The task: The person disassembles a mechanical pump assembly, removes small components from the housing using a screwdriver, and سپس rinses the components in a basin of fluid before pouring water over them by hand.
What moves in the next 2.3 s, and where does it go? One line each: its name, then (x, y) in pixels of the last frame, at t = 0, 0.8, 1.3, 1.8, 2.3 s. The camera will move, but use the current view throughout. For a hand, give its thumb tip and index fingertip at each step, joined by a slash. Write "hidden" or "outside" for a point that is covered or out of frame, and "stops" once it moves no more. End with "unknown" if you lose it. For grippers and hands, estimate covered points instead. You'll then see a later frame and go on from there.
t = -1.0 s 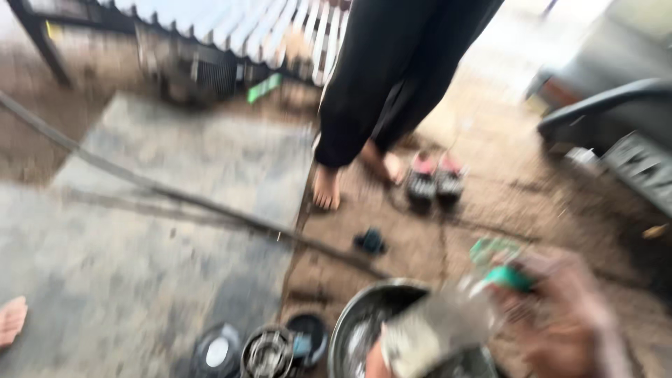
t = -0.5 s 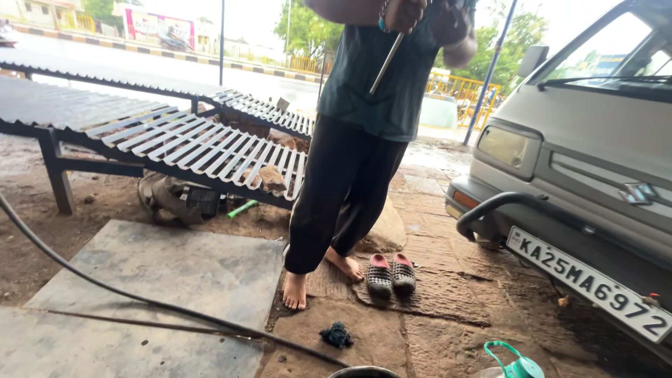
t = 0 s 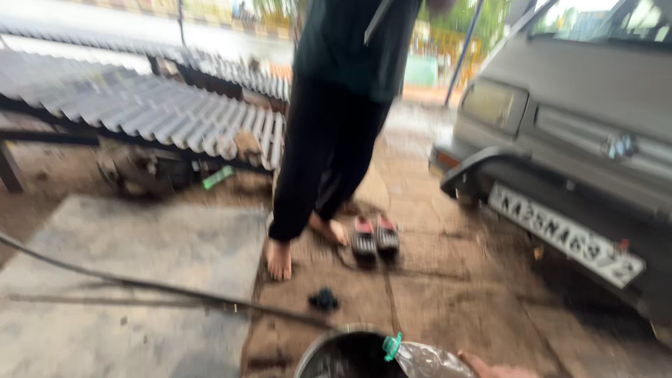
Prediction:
clear plastic bottle with green cap: (437, 363) outside (461, 371) stops
bunch of small metal screws and parts: hidden outside outside outside (387, 376)
left hand: (358, 337)/(363, 339) (383, 376)/(387, 373) (374, 361)/(388, 374) (378, 367)/(390, 373) (388, 370)/(398, 374)
right hand: outside/(471, 363) outside/(464, 349) (486, 371)/(458, 341) (492, 367)/(461, 337) (495, 372)/(463, 340)

